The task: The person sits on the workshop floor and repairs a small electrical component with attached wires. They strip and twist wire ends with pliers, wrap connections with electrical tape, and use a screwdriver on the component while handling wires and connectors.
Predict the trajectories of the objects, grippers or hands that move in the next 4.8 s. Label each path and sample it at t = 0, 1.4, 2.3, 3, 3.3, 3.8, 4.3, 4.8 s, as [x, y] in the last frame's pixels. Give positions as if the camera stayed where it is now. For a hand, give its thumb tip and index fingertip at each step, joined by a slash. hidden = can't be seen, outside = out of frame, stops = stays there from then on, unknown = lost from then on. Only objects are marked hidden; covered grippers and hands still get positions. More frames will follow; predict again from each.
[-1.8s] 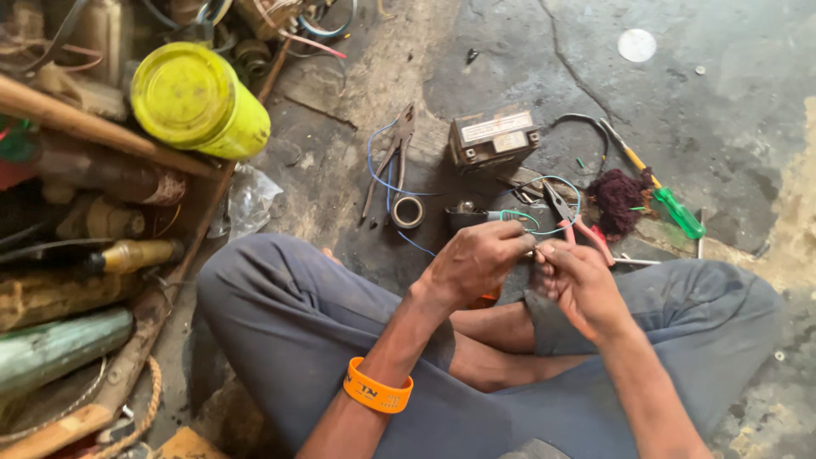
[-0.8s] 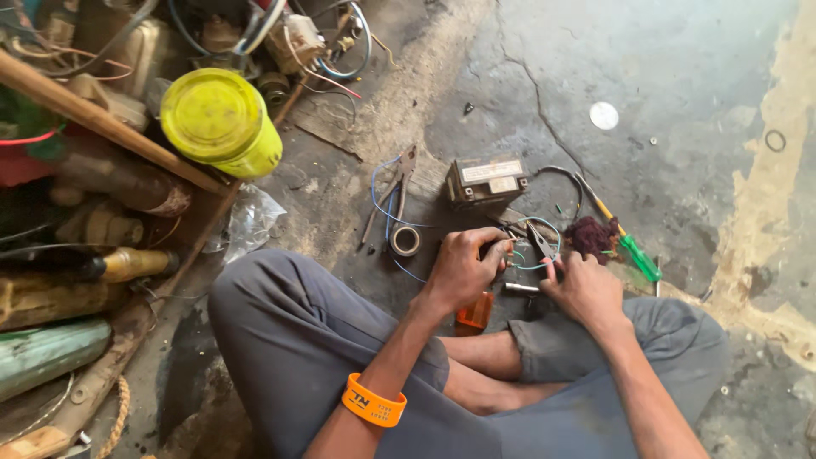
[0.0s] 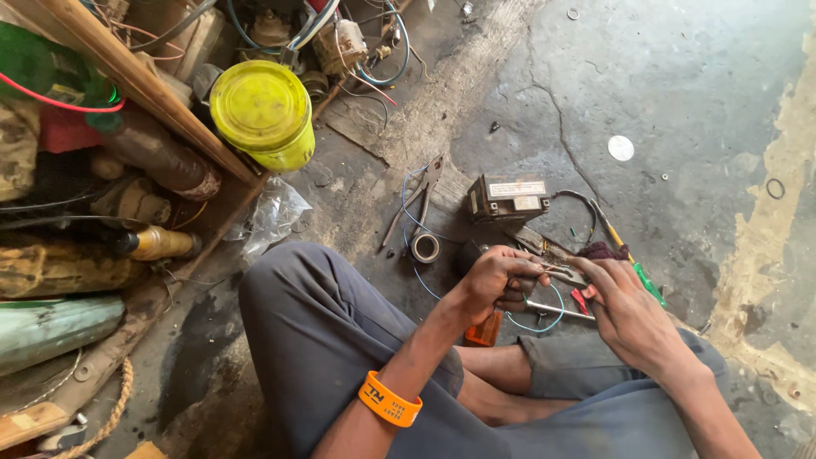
red-handled pliers: [570, 277] [584, 299] [590, 300] [590, 307] [578, 311] [572, 316] stops
thin green and blue wires: [535, 325] [544, 326] [553, 318] [549, 321] [550, 322] [535, 283] stops
left hand: [539, 266]/[544, 284] [560, 288]/[567, 306] [565, 291]/[570, 307] [563, 297]/[562, 299] [563, 304]/[564, 304] [559, 311]/[562, 307] [559, 314]/[560, 310] [559, 319]/[556, 315]
right hand: [596, 297]/[576, 255] [593, 321]/[593, 287] [600, 324]/[596, 286] [581, 340]/[569, 310] [570, 340]/[566, 296] [568, 348]/[566, 308] [569, 343]/[563, 302] [573, 349]/[569, 298]

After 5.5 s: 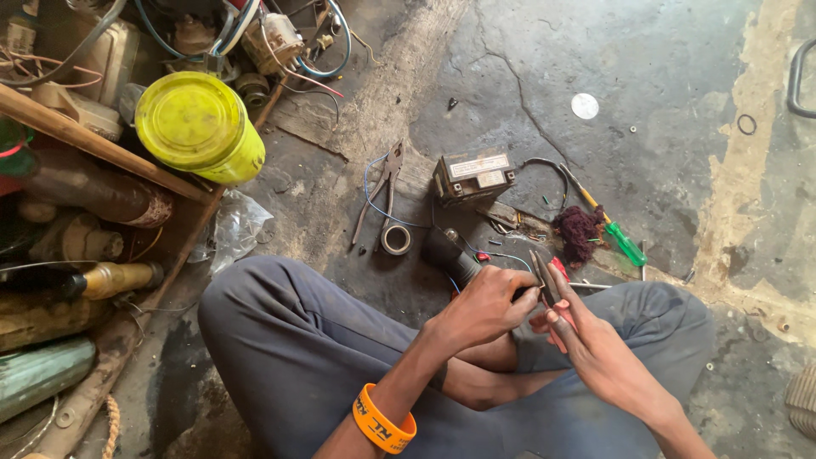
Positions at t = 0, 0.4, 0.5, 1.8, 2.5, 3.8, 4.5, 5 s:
red-handled pliers: [549, 289] [544, 297] [544, 297] [538, 226] stops
thin green and blue wires: [513, 259] [512, 258] [512, 258] [510, 271] [517, 281] [530, 244] stops
left hand: [538, 292]/[536, 293] [535, 293]/[539, 290] [534, 294]/[539, 290] [502, 266]/[504, 256] [508, 278]/[509, 265] [284, 302]/[180, 313] [256, 284]/[194, 280] [392, 226]/[385, 225]
right hand: [554, 319]/[550, 267] [526, 319]/[532, 319] [526, 319]/[537, 331] [517, 273]/[511, 270] [522, 275]/[514, 274] [662, 335]/[701, 340] [638, 280]/[674, 289] [591, 393]/[618, 372]

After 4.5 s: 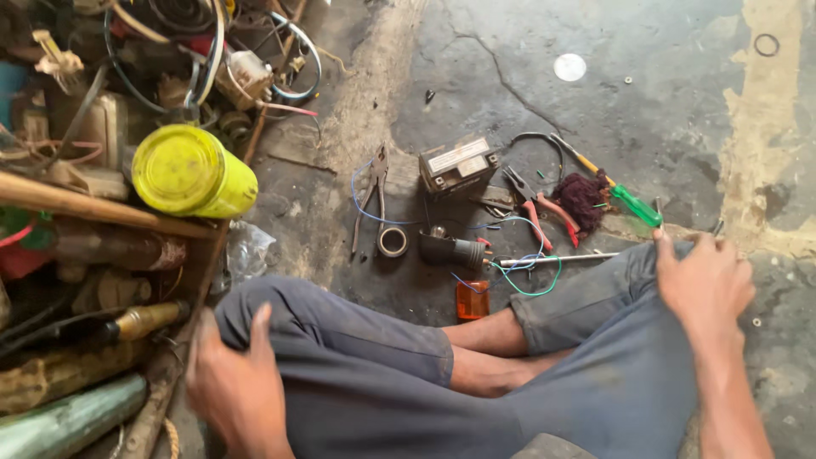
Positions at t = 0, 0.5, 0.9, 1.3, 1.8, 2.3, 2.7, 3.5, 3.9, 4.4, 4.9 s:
black electrical tape roll: [393, 242] [393, 242] [396, 237] [449, 251] [480, 251] [487, 251] [479, 228] [491, 243] [468, 204] [440, 204] [452, 209]
strip of black tape: hidden hidden hidden hidden hidden hidden hidden hidden [494, 248] [475, 247] [481, 251]
left hand: [264, 306]/[210, 310] [393, 226]/[388, 226] [390, 236]/[388, 232] [449, 235]/[448, 252] [477, 271]/[465, 265] [477, 237]/[485, 260] [476, 229]/[484, 230] [479, 230]/[495, 233] [483, 223]/[487, 214] [452, 216]/[454, 201] [467, 236]/[467, 216]
right hand: [660, 238]/[705, 241] [622, 364]/[649, 338] [511, 252]/[499, 245] [479, 275]/[475, 262] [491, 261]/[490, 243] [500, 263]/[500, 253] [502, 259]/[503, 253] [503, 265]/[497, 279] [509, 269]/[505, 288] [498, 275]/[504, 294] [496, 276]/[492, 277]

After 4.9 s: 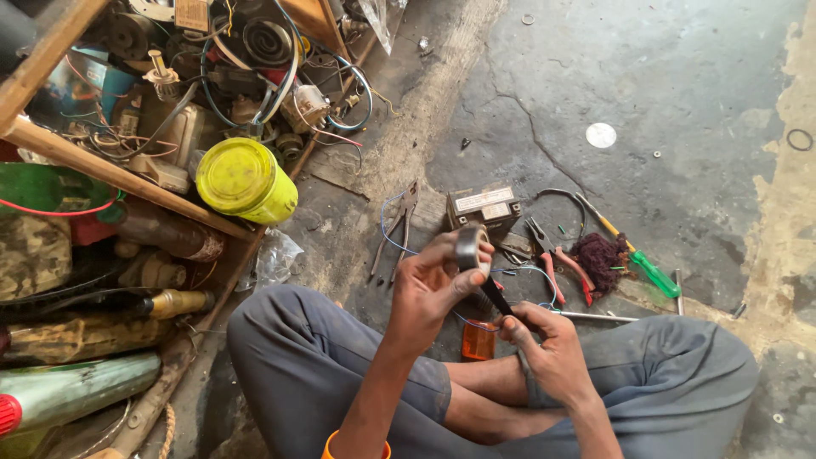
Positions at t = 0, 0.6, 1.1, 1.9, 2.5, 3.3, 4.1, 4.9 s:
black electrical tape roll: [471, 247] [488, 246] [482, 258] [468, 279] [458, 293] [448, 302] [415, 278] [417, 297]
left hand: [483, 277]/[485, 259] [467, 284]/[490, 252] [472, 291]/[477, 276] [450, 277]/[457, 265] [472, 281]/[468, 317] [477, 285]/[470, 317] [408, 273]/[401, 281] [489, 289]/[482, 287]
right hand: [507, 323]/[502, 324] [502, 300]/[518, 264] [483, 293]/[480, 264] [478, 299]/[468, 305] [477, 315]/[481, 326] [467, 323]/[463, 336] [447, 369]/[439, 362] [605, 279]/[602, 272]

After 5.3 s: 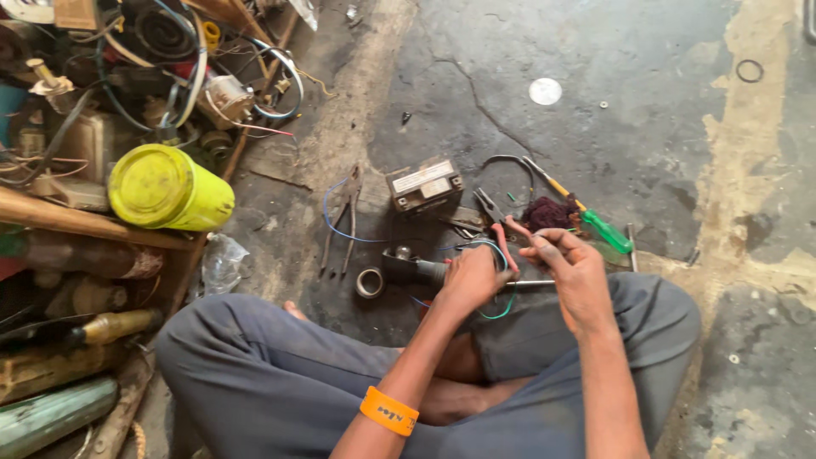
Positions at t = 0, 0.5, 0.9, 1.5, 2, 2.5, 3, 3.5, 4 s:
thin green and blue wires: [498, 301] [434, 301] [418, 291] [408, 284] [398, 285] [392, 288] [407, 293] [398, 305] [414, 310]
strip of black tape: hidden hidden hidden [476, 297] [463, 298] [461, 302] [460, 302] [463, 277] [465, 254]
left hand: [509, 273]/[490, 265] [450, 276]/[456, 275] [453, 287]/[457, 279] [456, 274]/[462, 268] [455, 292]/[452, 293] [451, 287]/[444, 287] [451, 282]/[454, 278] [448, 287]/[453, 283] [459, 292]/[460, 286]
right hand: [540, 242]/[532, 241] [482, 315]/[481, 328] [459, 306]/[451, 306] [476, 292]/[483, 288] [464, 307]/[470, 300] [468, 305]/[458, 306] [463, 298]/[459, 298] [501, 292]/[501, 292] [470, 258]/[471, 261]

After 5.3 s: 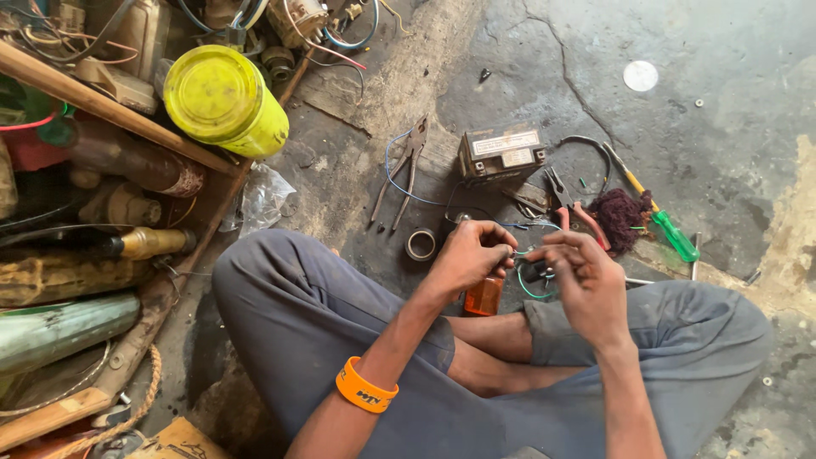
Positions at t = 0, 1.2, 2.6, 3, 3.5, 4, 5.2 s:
thin green and blue wires: [525, 259] [532, 260] [520, 266] [515, 264] [531, 251] [539, 248] [545, 258]
strip of black tape: [535, 270] [512, 278] [504, 268] hidden hidden hidden hidden
left hand: [507, 250]/[513, 249] [519, 248]/[518, 244] [498, 268]/[497, 261] [492, 268]/[488, 269] [506, 255]/[500, 249] [522, 248]/[511, 242] [518, 257]/[515, 250]
right hand: [549, 254]/[547, 237] [517, 273]/[562, 213] [511, 283]/[520, 244] [505, 283]/[512, 242] [519, 250]/[502, 253] [506, 216]/[483, 215] [535, 263]/[533, 254]

